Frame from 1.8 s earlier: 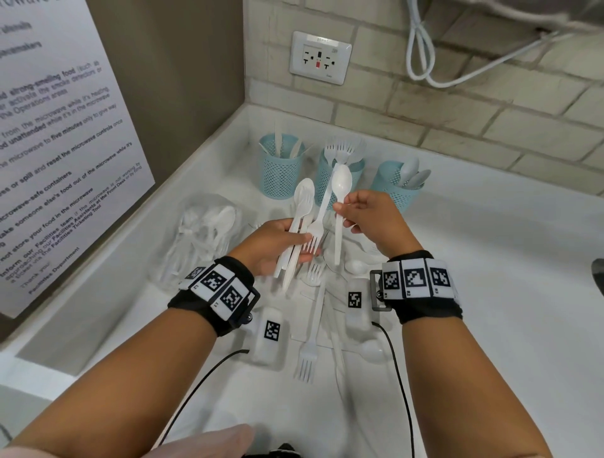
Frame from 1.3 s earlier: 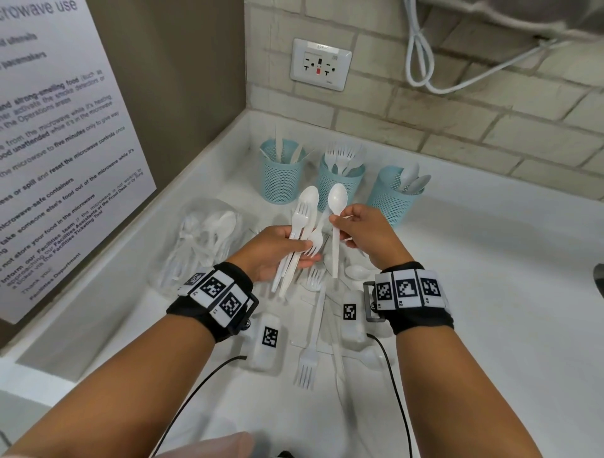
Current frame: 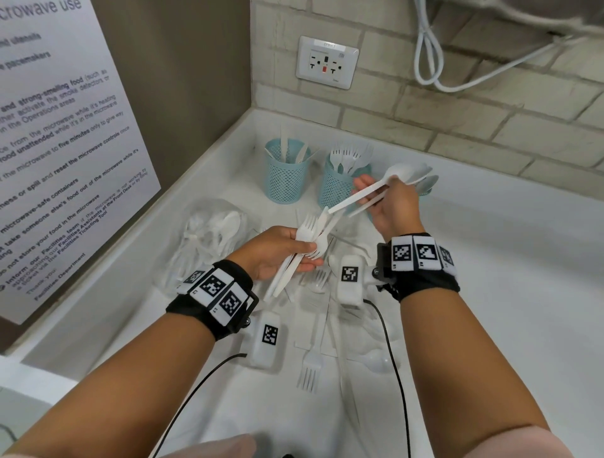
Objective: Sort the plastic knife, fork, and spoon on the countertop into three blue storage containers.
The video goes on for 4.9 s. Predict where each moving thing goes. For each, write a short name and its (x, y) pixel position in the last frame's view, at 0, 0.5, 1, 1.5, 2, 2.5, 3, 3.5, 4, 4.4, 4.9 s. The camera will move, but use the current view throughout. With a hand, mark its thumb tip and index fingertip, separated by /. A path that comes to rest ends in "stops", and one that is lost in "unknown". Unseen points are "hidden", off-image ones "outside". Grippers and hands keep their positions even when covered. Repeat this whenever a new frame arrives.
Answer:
white plastic spoon: (382, 195) (468, 153) (420, 168) hidden hidden hidden hidden hidden hidden hidden hidden
white plastic spoon: (370, 190) (456, 155) (423, 164) hidden hidden hidden hidden hidden hidden hidden hidden
white plastic fork: (328, 229) (332, 220) (332, 219) (330, 225) (331, 229) (341, 210) (334, 203) (334, 205) (360, 175) (377, 134) (371, 129)
white plastic fork: (295, 251) (297, 247) (298, 246) (300, 241) (287, 243) (292, 237) (312, 235) (320, 224) (358, 179) (379, 129) (376, 121)
white plastic knife: (301, 254) (304, 247) (305, 245) (307, 243) (299, 235) (298, 231) (308, 223) (306, 229) (295, 225) (294, 226) (292, 221)
left hand: (317, 248)/(322, 245) (319, 241)/(324, 239) (318, 240)/(325, 237) (321, 239)/(326, 236) (308, 221)/(320, 222) (300, 216)/(312, 219) (315, 217)/(324, 223) (319, 218)/(325, 220) (303, 212)/(313, 216) (299, 213)/(313, 219) (294, 207)/(311, 213)
right hand: (388, 179)/(383, 175) (452, 144)/(455, 137) (412, 163)/(420, 156) (331, 177)/(339, 195) (331, 206)/(350, 234) (341, 218)/(338, 222) (326, 208)/(325, 218) (321, 206)/(313, 213) (350, 170)/(344, 174) (365, 140)/(364, 132) (353, 144)/(356, 135)

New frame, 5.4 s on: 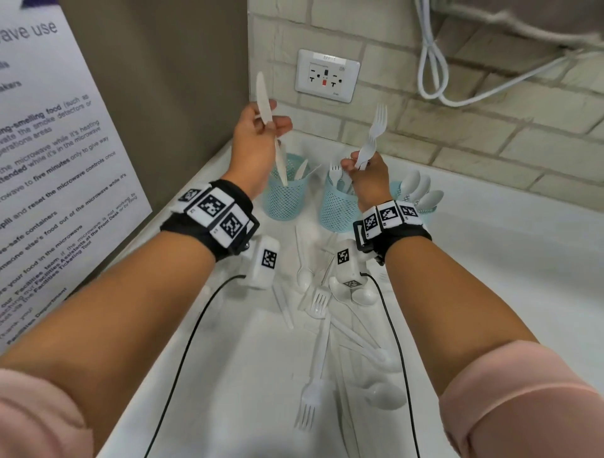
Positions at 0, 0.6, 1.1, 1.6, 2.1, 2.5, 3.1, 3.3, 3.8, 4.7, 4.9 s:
white plastic fork: (366, 154) (358, 163) (346, 180) hidden hidden hidden hidden hidden hidden hidden hidden
white plastic fork: (369, 146) (360, 161) (341, 178) hidden hidden hidden hidden hidden hidden hidden hidden
white plastic knife: (271, 129) (284, 169) (284, 169) hidden hidden hidden hidden hidden hidden hidden hidden
white plastic fork: (279, 297) (279, 297) (279, 297) (284, 303) (300, 271) (298, 261) (305, 262) (301, 258) (298, 258) (296, 252) (294, 251)
white plastic fork: hidden (336, 259) (336, 259) (349, 263) (345, 259) (334, 252) (330, 265) (332, 262) (334, 241) (331, 229) (325, 230)
white plastic fork: (327, 279) (327, 279) (327, 279) (327, 279) (327, 279) (327, 279) (327, 285) (322, 283) (325, 270) (318, 258) (315, 257)
bunch of white plastic knives: (316, 279) (316, 279) (316, 279) (316, 279) (316, 279) (316, 279) (321, 272) (318, 266) (319, 249) (308, 249) (307, 245)
left hand: (269, 127)/(275, 108) (279, 136)/(274, 124) (303, 222)/(293, 228) (301, 279)/(270, 257) (297, 268)/(278, 245) (310, 255)/(291, 258) (308, 260)/(296, 265) (307, 256)/(296, 259) (314, 245)/(315, 247) (316, 256)/(322, 246) (315, 252)/(320, 242)
right hand: (345, 165)/(351, 157) (343, 157)/(364, 145) (372, 166)/(359, 160) (367, 274)/(372, 260) (354, 266)/(359, 269) (323, 256)/(341, 262) (318, 266)/(327, 265) (311, 260)/(328, 267) (312, 244)/(308, 246) (314, 225)/(317, 236) (315, 226)/(312, 238)

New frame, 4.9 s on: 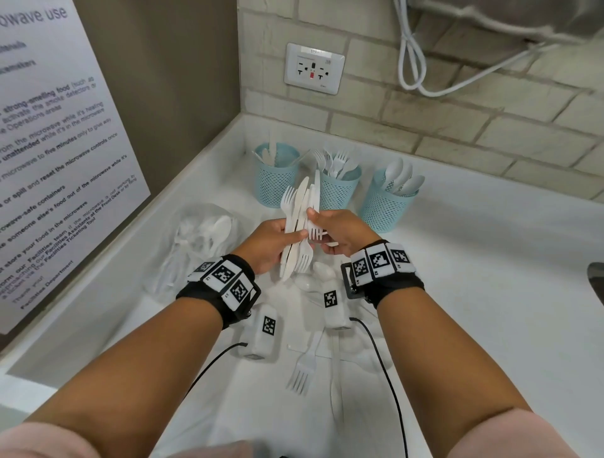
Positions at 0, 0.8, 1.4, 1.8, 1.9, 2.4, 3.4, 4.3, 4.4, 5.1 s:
white plastic fork: (287, 225) (284, 224) (267, 221) (266, 222) (265, 223) (276, 226) (276, 234) (299, 240) (300, 240) (293, 234)
white plastic fork: (315, 208) (312, 216) (321, 222) (342, 201) (352, 195) (350, 232) (363, 211) (352, 215) (358, 214) (347, 205)
white plastic fork: (307, 238) (306, 235) (310, 242) (309, 239) (309, 237) (316, 233) (360, 217) (353, 215) (359, 214) (348, 205)
bunch of white plastic knives: (298, 223) (297, 223) (280, 219) (281, 222) (282, 223) (284, 222) (278, 232) (297, 242) (297, 242) (294, 248)
left hand: (306, 233)/(311, 224) (309, 229)/(307, 223) (294, 220)/(295, 218) (297, 220)/(296, 218) (297, 219)/(296, 218) (295, 216)/(297, 218) (295, 222)/(302, 222) (311, 247)/(322, 244) (312, 238)/(321, 243) (303, 223)/(312, 231)
right hand: (306, 208)/(303, 221) (323, 238)/(308, 239) (322, 244)/(313, 236) (359, 203)/(359, 189) (369, 193)/(370, 188) (340, 240)/(332, 214) (373, 185)/(357, 200) (337, 197)/(326, 200) (345, 193)/(334, 195) (322, 196)/(322, 192)

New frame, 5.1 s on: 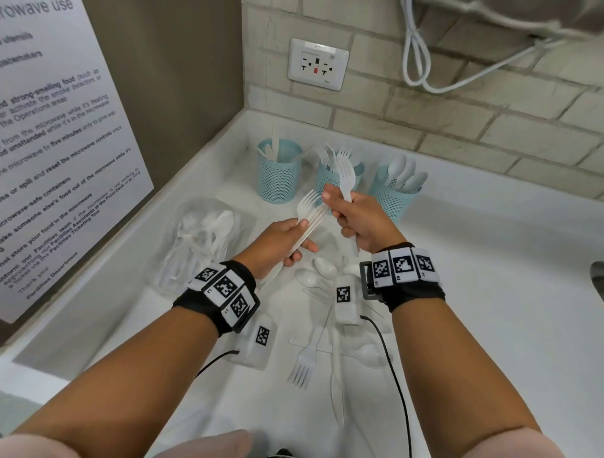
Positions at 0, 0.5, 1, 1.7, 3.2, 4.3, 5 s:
white plastic fork: (295, 229) (318, 218) (356, 186) (356, 150) (335, 164) hidden hidden
white plastic fork: (349, 201) (354, 201) (376, 185) (364, 144) (339, 164) hidden hidden
white plastic fork: (350, 201) (355, 201) (377, 186) (361, 147) (333, 162) hidden hidden
bunch of white plastic knives: (296, 244) (303, 241) (302, 238) (295, 222) (284, 218) (303, 213) (310, 215)
left hand: (305, 218)/(314, 226) (311, 226)/(325, 231) (307, 221)/(322, 236) (299, 211)/(311, 217) (290, 211)/(298, 212) (285, 211)/(289, 209) (273, 198)/(284, 206)
right hand: (325, 192)/(324, 188) (331, 192)/(335, 200) (381, 164)/(371, 163) (343, 151)/(347, 139) (331, 203)/(334, 191) (334, 196)/(335, 198) (316, 216)/(308, 227)

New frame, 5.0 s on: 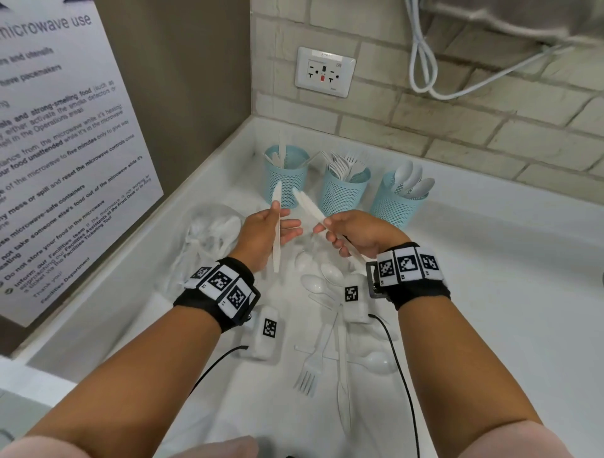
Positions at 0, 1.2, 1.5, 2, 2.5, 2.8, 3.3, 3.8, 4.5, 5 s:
bunch of white plastic knives: (317, 221) (309, 189) (310, 169) (301, 151) (299, 164) stops
white plastic fork: (319, 352) (319, 352) (319, 352) (319, 352) (318, 353) hidden hidden hidden (297, 271) (296, 272)
white plastic knife: (343, 376) (343, 376) (343, 376) (343, 376) (343, 376) (344, 391) hidden hidden (308, 252) (305, 258)
white plastic spoon: (366, 361) (366, 361) (366, 361) (366, 361) (366, 361) (374, 362) (368, 352) (357, 326) stops
white plastic spoon: hidden hidden hidden hidden (360, 279) (360, 279) (366, 280) (361, 270) (347, 269) (340, 270)
white plastic knife: hidden hidden hidden hidden hidden hidden (345, 287) (345, 287) (334, 279) (332, 282)
bunch of white plastic spoons: (332, 295) (332, 295) (332, 295) (332, 295) (360, 311) (346, 297) (341, 285) (334, 284) hidden hidden
left hand: (280, 204)/(290, 212) (286, 208)/(306, 224) (274, 201)/(296, 214) (284, 223)/(290, 226) (345, 361)/(355, 288) (367, 441)/(379, 356) (343, 349)/(345, 292) (322, 284)/(313, 239) (307, 269)/(306, 267) (305, 275)/(311, 268)
right hand: (322, 222)/(315, 233) (303, 186)/(303, 181) (304, 165)/(303, 162) (298, 145)/(302, 145) (335, 195)/(333, 194) (370, 295)/(382, 269) (361, 301)/(383, 285) (352, 272)/(356, 281) (334, 267)/(350, 267) (330, 267)/(342, 264)

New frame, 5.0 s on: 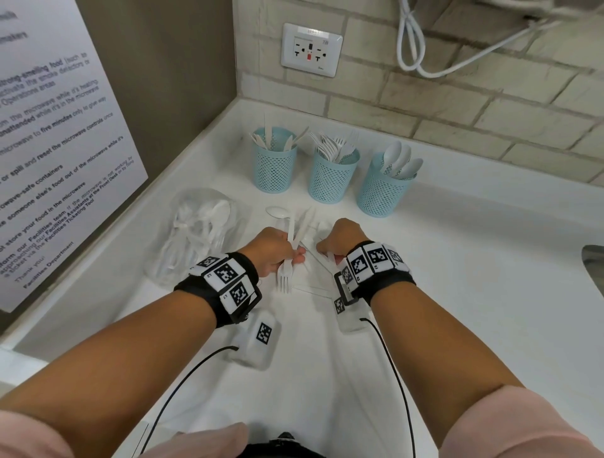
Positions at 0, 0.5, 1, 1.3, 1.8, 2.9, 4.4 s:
white plastic fork: (287, 255) (289, 251) (287, 252) (292, 246) (282, 243) (289, 239) (275, 228)
white plastic knife: (296, 241) (298, 234) (296, 233) (299, 226) (292, 219) (297, 213) (284, 201)
white plastic spoon: (330, 251) (336, 248) (333, 242) (342, 216) (368, 175) (385, 183) (400, 163)
white plastic knife: (323, 260) (328, 260) (330, 260) (335, 238) (338, 206) (324, 203) (311, 205)
left hand: (297, 257)/(302, 250) (300, 241)/(303, 240) (302, 245)/(304, 235) (304, 234)/(306, 227) (295, 227)/(299, 223) (302, 217)/(305, 215) (287, 202)/(294, 201)
right hand: (321, 249)/(333, 246) (324, 246)/(344, 243) (323, 244)/(339, 243) (328, 213)/(337, 215) (360, 170)/(365, 175) (395, 173)/(404, 167) (331, 209)/(330, 212)

